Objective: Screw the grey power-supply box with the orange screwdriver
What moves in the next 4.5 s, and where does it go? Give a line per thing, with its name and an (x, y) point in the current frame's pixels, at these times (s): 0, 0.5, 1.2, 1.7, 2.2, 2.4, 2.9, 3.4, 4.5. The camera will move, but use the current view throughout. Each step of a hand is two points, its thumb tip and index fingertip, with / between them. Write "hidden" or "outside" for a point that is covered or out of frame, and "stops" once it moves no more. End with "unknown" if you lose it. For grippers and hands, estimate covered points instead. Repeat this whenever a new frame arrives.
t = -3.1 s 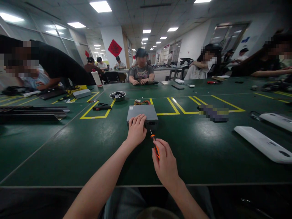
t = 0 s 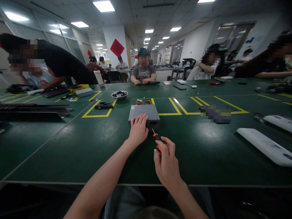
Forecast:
right hand: (157, 151)/(155, 142) (160, 149)/(158, 143) (157, 149)/(156, 141) (155, 151)/(152, 143) (154, 153)/(146, 143) (153, 153)/(145, 146) (151, 152)/(147, 145) (155, 150)/(153, 144) (152, 148)/(152, 143)

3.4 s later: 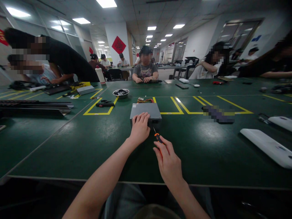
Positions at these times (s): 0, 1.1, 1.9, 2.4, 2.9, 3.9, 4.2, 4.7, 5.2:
orange and black screwdriver: (159, 141) (156, 144) (157, 142) (156, 140) (152, 141) (158, 139) (156, 139) (157, 142) (160, 140)
right hand: (157, 149)/(155, 143) (154, 148)/(154, 142) (157, 156)/(153, 149) (162, 156)/(154, 148) (154, 159)/(147, 152) (157, 152)/(154, 150) (159, 149)/(152, 147) (155, 153)/(154, 146) (156, 147)/(156, 144)

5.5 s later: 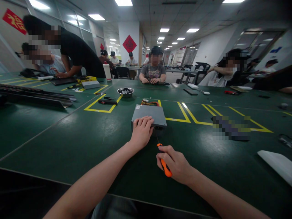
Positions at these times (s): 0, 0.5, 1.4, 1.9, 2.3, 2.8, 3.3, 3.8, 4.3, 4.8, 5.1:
orange and black screwdriver: (162, 155) (181, 155) (172, 155) (167, 154) (171, 153) (175, 153) (171, 158) (174, 157) (175, 156) (169, 157) (174, 155)
right hand: (160, 158)/(158, 156) (176, 156)/(176, 159) (166, 161)/(167, 158) (166, 173)/(160, 163) (165, 172)/(169, 163) (167, 165)/(170, 161) (171, 164)/(167, 157) (171, 161)/(172, 157) (175, 164)/(173, 155) (169, 167)/(167, 159) (173, 165)/(171, 157)

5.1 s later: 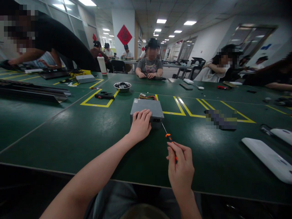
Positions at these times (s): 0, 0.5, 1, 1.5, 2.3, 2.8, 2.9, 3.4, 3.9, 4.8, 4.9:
right hand: (170, 151)/(168, 144) (166, 151)/(163, 145) (168, 151)/(169, 142) (172, 150)/(170, 143) (168, 152)/(167, 141) (166, 152)/(166, 142) (166, 153)/(164, 141) (168, 152)/(167, 140) (170, 151)/(169, 142) (166, 152)/(164, 139) (170, 150)/(168, 139)

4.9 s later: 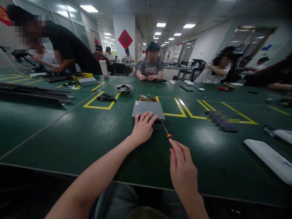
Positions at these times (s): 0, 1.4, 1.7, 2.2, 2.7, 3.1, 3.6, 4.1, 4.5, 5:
orange and black screwdriver: (172, 142) (171, 143) (169, 144) (168, 144) (171, 144) (171, 144) (173, 144) (171, 144) (178, 147) (169, 149)
left hand: (151, 126)/(158, 116) (150, 126)/(158, 117) (152, 126)/(158, 117) (153, 128)/(160, 117) (153, 128)/(160, 119) (159, 124)/(159, 117) (160, 123)/(159, 117) (160, 123)/(159, 117) (160, 123)/(159, 117) (150, 123)/(155, 113)
right hand: (172, 152)/(169, 141) (172, 153)/(169, 143) (169, 154)/(167, 142) (167, 153)/(167, 142) (170, 152)/(171, 143) (169, 151)/(169, 142) (172, 150)/(171, 141) (170, 150)/(169, 143) (178, 153)/(178, 144) (170, 154)/(168, 146)

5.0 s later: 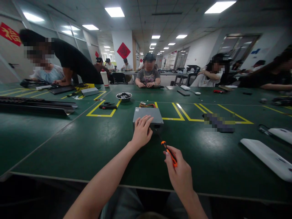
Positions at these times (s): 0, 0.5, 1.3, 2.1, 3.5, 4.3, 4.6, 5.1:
orange and black screwdriver: (167, 150) (163, 146) (159, 152) (159, 155) (162, 151) stops
left hand: (149, 128)/(154, 119) (148, 128)/(153, 120) (148, 132)/(153, 123) (139, 121)/(133, 115) (150, 126)/(154, 122) (154, 129)/(154, 123) stops
right hand: (168, 155)/(167, 147) (163, 151)/(162, 144) (158, 155)/(159, 147) (158, 150)/(155, 149) (162, 146)/(160, 145) (160, 145)/(157, 143) stops

